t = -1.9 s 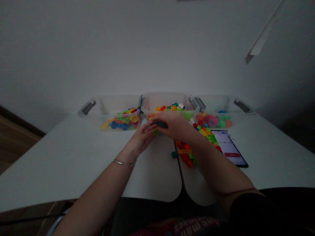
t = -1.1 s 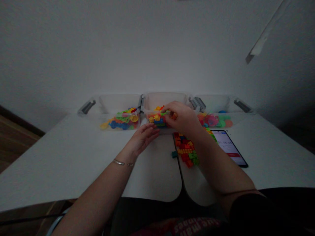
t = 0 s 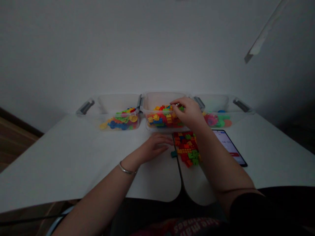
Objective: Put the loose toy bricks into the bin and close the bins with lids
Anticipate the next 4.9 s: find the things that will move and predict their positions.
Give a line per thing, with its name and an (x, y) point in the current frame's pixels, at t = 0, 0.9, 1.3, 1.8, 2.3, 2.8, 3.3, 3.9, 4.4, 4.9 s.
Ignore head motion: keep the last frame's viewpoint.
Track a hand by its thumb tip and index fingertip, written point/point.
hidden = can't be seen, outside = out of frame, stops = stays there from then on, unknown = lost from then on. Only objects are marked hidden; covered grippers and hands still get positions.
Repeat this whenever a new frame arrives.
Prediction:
teal toy brick: (174, 154) (157, 129) (159, 130) (177, 103) (179, 108) hidden hidden hidden hidden hidden
pile of colorful toy bricks: (190, 147) (190, 147) (190, 147) (190, 147) (190, 147) (190, 147) (190, 147) (202, 145) (202, 146) (201, 147)
left hand: (169, 148)/(175, 146) (162, 135)/(160, 125) (158, 134)/(158, 127) (157, 133)/(158, 126) (160, 135)/(159, 128) (156, 132)/(158, 127) (161, 141)/(164, 135) (161, 144)/(166, 140) (161, 145)/(166, 140) (158, 142)/(163, 136)
right hand: (173, 106)/(169, 105) (158, 131)/(152, 130) (159, 135)/(153, 134) (177, 106)/(172, 105) (172, 107)/(171, 109) (165, 112)/(168, 110) (183, 106)/(179, 106) (177, 161)/(178, 144) (174, 155)/(169, 147) (166, 150)/(161, 148)

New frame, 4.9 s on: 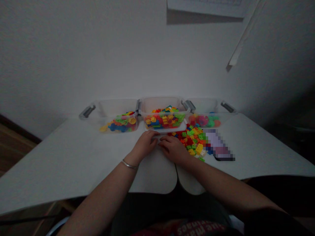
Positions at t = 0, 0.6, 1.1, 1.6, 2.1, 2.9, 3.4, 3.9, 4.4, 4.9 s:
pile of colorful toy bricks: (192, 142) (191, 142) (190, 141) (191, 142) (191, 141) (190, 141) (191, 141) (181, 143) (177, 143) (177, 144)
left hand: (155, 140)/(160, 135) (148, 133)/(153, 131) (166, 151)/(167, 137) (157, 147)/(161, 131) (152, 140)/(160, 129) (158, 147)/(160, 139) (158, 143)/(161, 134) (160, 143)/(165, 136) stops
right hand: (163, 147)/(158, 146) (155, 140)/(151, 140) (166, 145)/(171, 134) (159, 144)/(158, 141) (160, 140)/(161, 135) (168, 140)/(167, 136) (164, 136)/(161, 136) (179, 137)/(186, 129) (179, 132)/(186, 125) (183, 133)/(190, 127)

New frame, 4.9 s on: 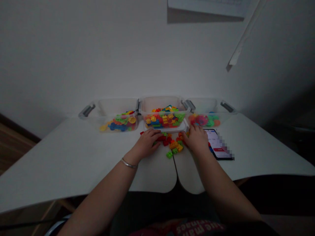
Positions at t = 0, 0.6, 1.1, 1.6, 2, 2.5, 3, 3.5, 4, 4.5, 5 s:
pile of colorful toy bricks: (177, 143) (180, 143) (180, 143) (178, 144) (178, 143) (173, 143) (166, 142) (161, 141) (163, 143) stops
left hand: (160, 143)/(163, 136) (160, 143)/(163, 136) (160, 142)/(164, 136) (161, 142)/(165, 138) (161, 143)/(165, 137) (165, 160)/(169, 138) (162, 153)/(166, 140) (162, 151)/(161, 133) (154, 135)/(154, 129) (149, 134)/(150, 131) (149, 133)/(150, 131)
right hand: (183, 132)/(190, 126) (186, 132)/(195, 125) (188, 138)/(198, 130) (185, 138)/(189, 130) (181, 153)/(190, 139) (173, 151)/(177, 136) (165, 146)/(166, 133) (163, 139)/(160, 132) (184, 133)/(189, 125) (179, 137)/(180, 135) (179, 135)/(176, 132)

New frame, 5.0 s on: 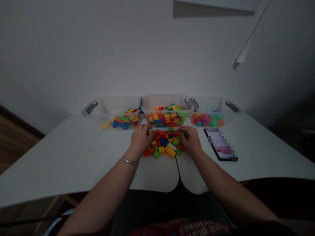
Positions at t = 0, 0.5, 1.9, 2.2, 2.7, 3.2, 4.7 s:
pile of colorful toy bricks: (165, 143) (165, 146) (166, 136) stops
green toy brick: (186, 134) (183, 134) (175, 95) hidden hidden hidden hidden
blue toy brick: (164, 142) (164, 142) (164, 142) (161, 137) (161, 135) (161, 134) (155, 118)
left hand: (151, 131)/(152, 129) (151, 130)/(152, 129) (163, 148)/(167, 140) (162, 145)/(165, 140) (163, 142)/(165, 138) (163, 141)/(165, 137) (153, 126)/(154, 119)
right hand: (182, 134)/(179, 130) (180, 135)/(179, 131) (176, 98)/(171, 94) (178, 100)/(173, 100) (171, 105)/(172, 107) (167, 108)/(173, 115) (157, 120)/(158, 120)

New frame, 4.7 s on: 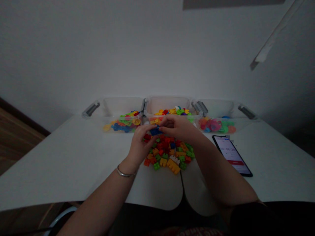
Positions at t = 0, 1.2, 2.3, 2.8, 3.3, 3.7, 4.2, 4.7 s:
blue toy brick: (156, 132) (182, 115) hidden hidden hidden hidden hidden hidden
left hand: (155, 135)/(156, 128) (162, 153)/(163, 144) (154, 135)/(155, 135) (156, 139)/(157, 136) (155, 144)/(155, 140) (154, 145)/(154, 143) (154, 141)/(155, 139) (155, 134)/(153, 130)
right hand: (159, 129)/(160, 129) (176, 112)/(179, 116) (165, 142)/(166, 140) (167, 137)/(165, 140) (183, 115)/(179, 114) (188, 110)/(183, 109) (175, 113)/(177, 118) (180, 110)/(179, 107)

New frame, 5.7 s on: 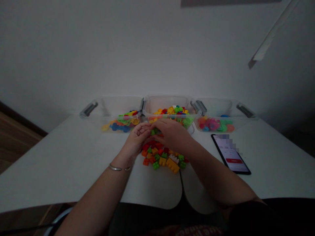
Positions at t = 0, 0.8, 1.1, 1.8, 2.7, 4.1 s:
green toy brick: (154, 132) (187, 111) hidden hidden hidden hidden
yellow toy brick: hidden hidden hidden (151, 149) (152, 130) (178, 109)
left hand: (152, 130)/(149, 127) (154, 153)/(155, 145) (152, 158)/(154, 147) (152, 155)/(155, 148) (150, 130)/(147, 129) (154, 145)/(156, 142)
right hand: (154, 133)/(152, 130) (186, 108)/(181, 108) (175, 112)/(177, 115) (175, 111)/(177, 112) (152, 133)/(149, 128) (185, 109)/(180, 107)

